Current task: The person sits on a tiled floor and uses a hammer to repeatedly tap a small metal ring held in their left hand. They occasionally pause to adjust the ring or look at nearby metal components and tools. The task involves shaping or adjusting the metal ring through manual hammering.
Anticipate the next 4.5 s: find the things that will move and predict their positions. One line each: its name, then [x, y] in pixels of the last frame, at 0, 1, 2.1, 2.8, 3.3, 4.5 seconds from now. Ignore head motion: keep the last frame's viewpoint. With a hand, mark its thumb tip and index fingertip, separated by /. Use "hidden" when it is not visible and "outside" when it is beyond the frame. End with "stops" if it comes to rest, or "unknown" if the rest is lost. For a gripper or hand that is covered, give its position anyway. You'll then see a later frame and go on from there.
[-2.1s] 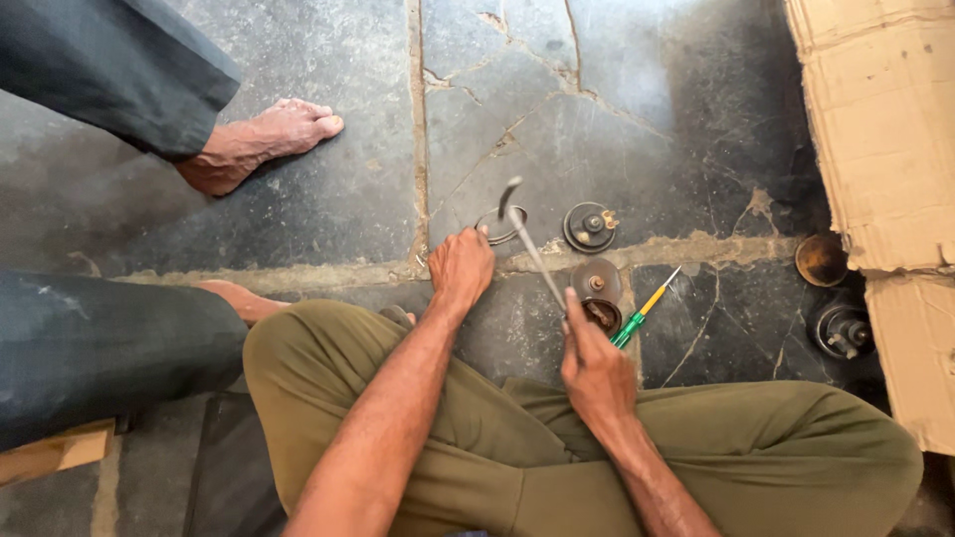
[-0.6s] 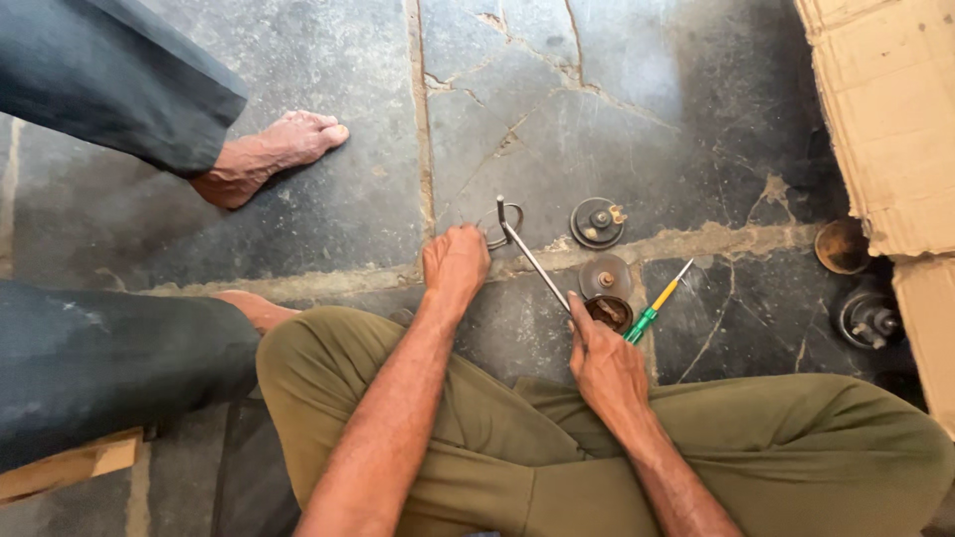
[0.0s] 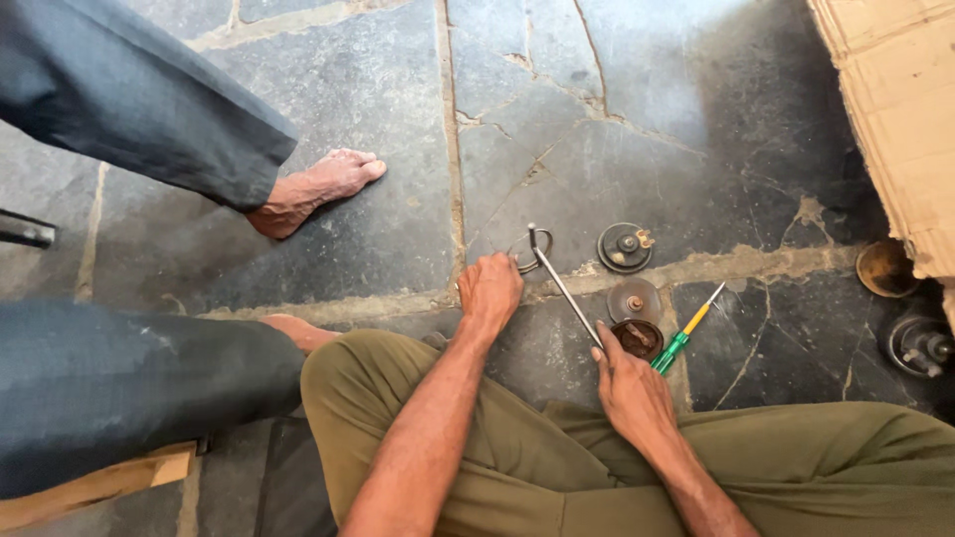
left hand: [515, 257]/[504, 270] [516, 258]/[507, 270] [515, 255]/[507, 267] [513, 255]/[503, 272] [513, 256]/[504, 269] [509, 269]/[492, 241]

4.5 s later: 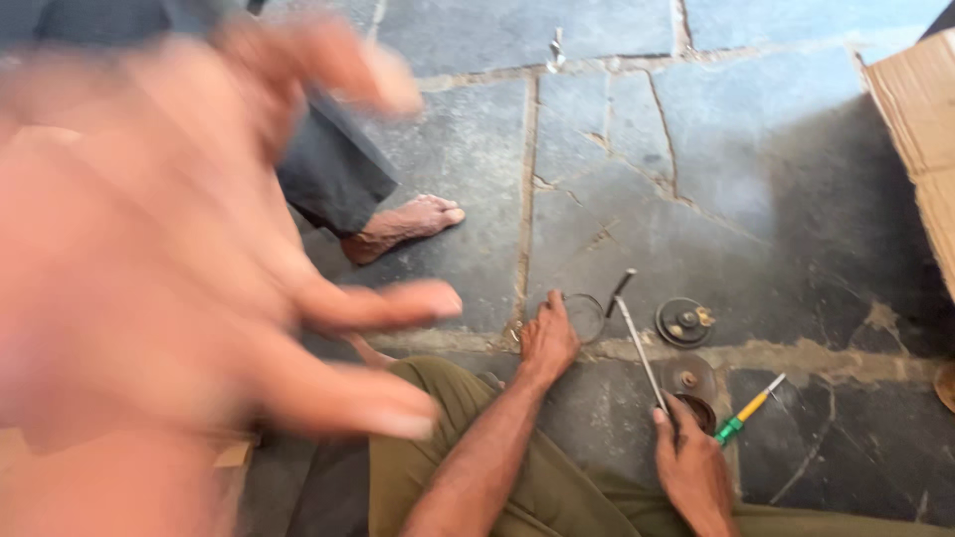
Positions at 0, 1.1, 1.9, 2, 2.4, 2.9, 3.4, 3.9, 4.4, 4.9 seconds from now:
left hand: [568, 321]/[554, 293] [570, 308]/[571, 296] stops
right hand: [658, 412]/[666, 395] [663, 410]/[670, 374] [652, 413]/[655, 376] [657, 414]/[663, 378] [657, 416]/[663, 380] [659, 412]/[666, 377] [659, 417]/[665, 381] [654, 430]/[657, 397] [659, 424]/[662, 386] [654, 419]/[660, 384]

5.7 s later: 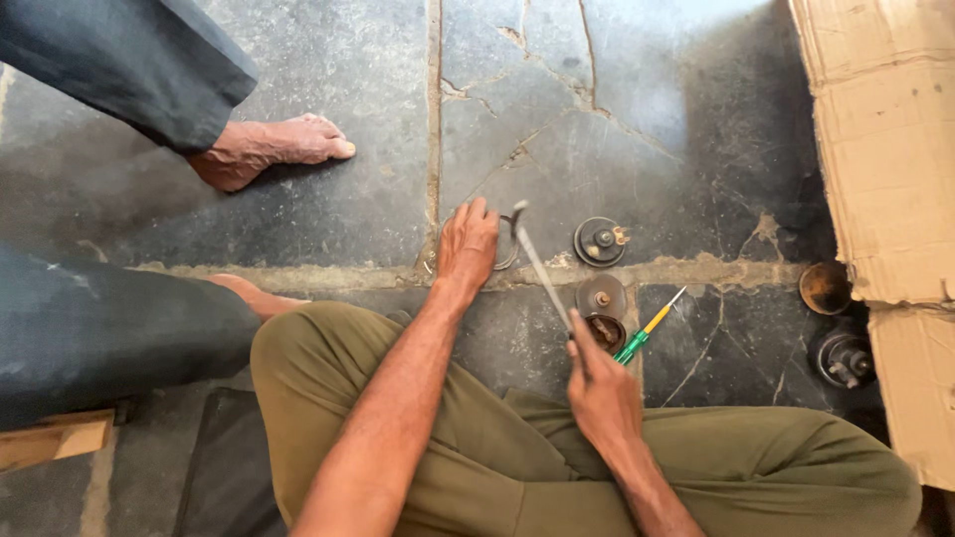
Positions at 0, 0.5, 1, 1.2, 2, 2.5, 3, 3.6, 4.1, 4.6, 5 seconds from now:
small metal hammer: [545, 277] [558, 271] [540, 283] [553, 265] [574, 256] [541, 282] [546, 265] [560, 269] [564, 260] [552, 269] [551, 271]
thin metal ring: [495, 242] [503, 229] stops
right hand: [572, 351]/[574, 310] [581, 345]/[586, 308] [567, 346]/[568, 313] [577, 341]/[582, 304] [586, 337]/[597, 298] [565, 345]/[568, 313] [571, 336]/[573, 304] [578, 336]/[584, 300] [583, 338]/[590, 301] [570, 339]/[577, 301] [570, 340]/[576, 302]

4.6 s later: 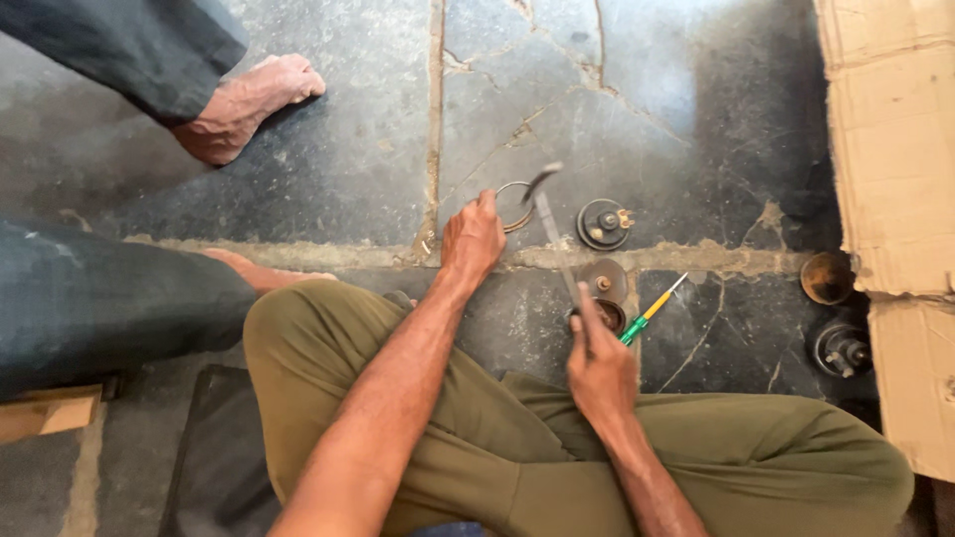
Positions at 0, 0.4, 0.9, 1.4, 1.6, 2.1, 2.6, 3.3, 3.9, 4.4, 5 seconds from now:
small metal hammer: [560, 252] [558, 254] [548, 258] [553, 252] [544, 264] [545, 263] [547, 262] [569, 241] [543, 254] [561, 246] [546, 257]
left hand: [493, 216]/[489, 201] [491, 216]/[486, 208] [494, 210]/[485, 207] [492, 210]/[483, 210] [493, 211]/[485, 211] [481, 214]/[480, 208] [484, 214]/[479, 211] [494, 212]/[483, 218] [490, 213]/[481, 219] [494, 215]/[481, 225] [494, 211]/[482, 228]
right hand: [576, 324]/[584, 285] [575, 325]/[582, 286] [570, 322]/[574, 287] [574, 320]/[580, 284] [565, 326]/[568, 297] [570, 325]/[572, 295] [573, 329]/[576, 293] [583, 316]/[593, 279] [570, 320]/[572, 289] [578, 321]/[585, 282] [573, 324]/[579, 281]

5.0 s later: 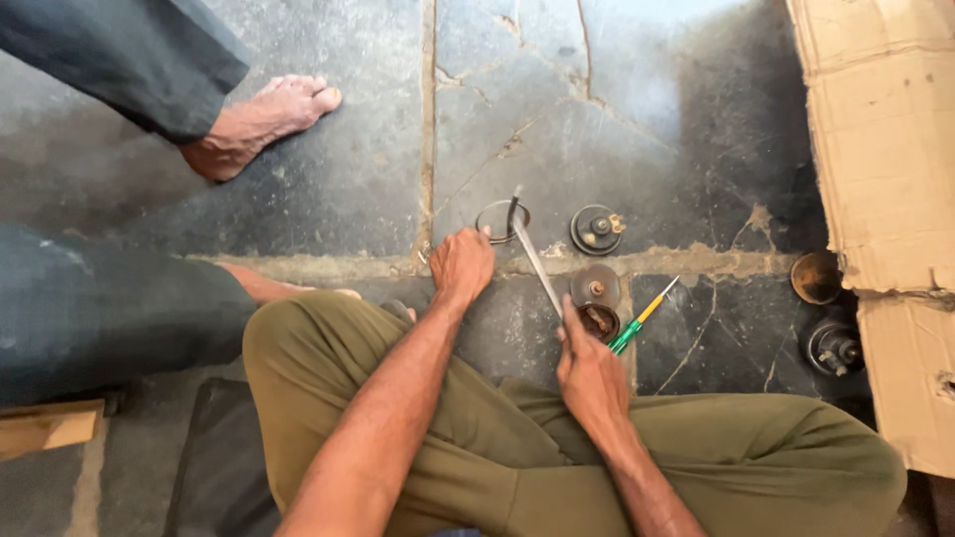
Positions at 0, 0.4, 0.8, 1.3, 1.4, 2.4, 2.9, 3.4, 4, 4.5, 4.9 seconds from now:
small metal hammer: [539, 268] [542, 267] [546, 262] [556, 254] [550, 260] [534, 272] [531, 270] [538, 266] [559, 255] [552, 252] [555, 247]

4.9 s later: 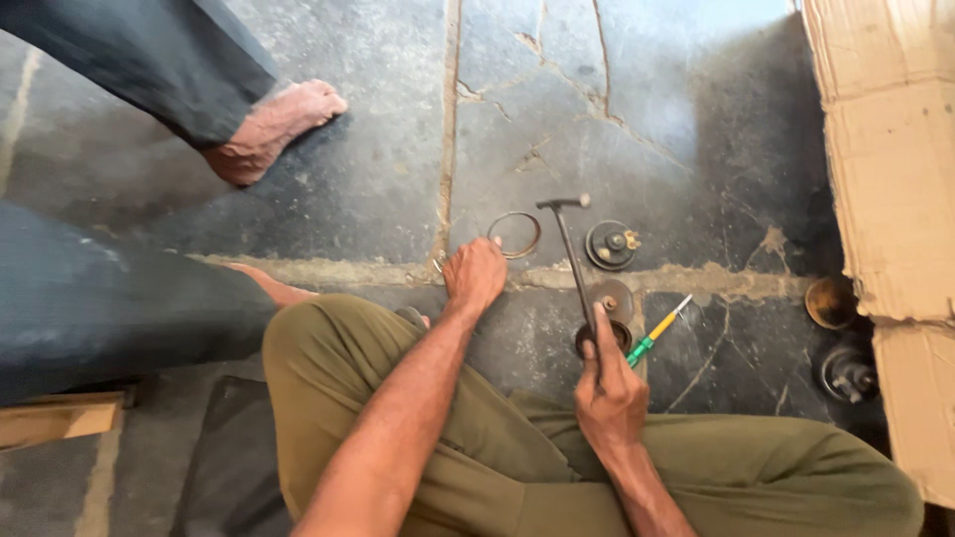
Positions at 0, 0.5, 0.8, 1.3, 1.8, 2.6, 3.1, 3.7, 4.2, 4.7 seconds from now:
small metal hammer: [575, 267] [553, 290] [566, 278] [549, 297] [554, 289] [550, 285] [543, 291] [554, 288] [549, 289] [546, 290]
right hand: [590, 348]/[601, 309] [576, 361]/[580, 320] [584, 352]/[591, 316] [571, 358]/[573, 326] [579, 350]/[583, 320] [573, 349]/[578, 315] [568, 352]/[571, 325] [578, 350]/[581, 320] [575, 354]/[577, 322] [570, 348]/[573, 312]

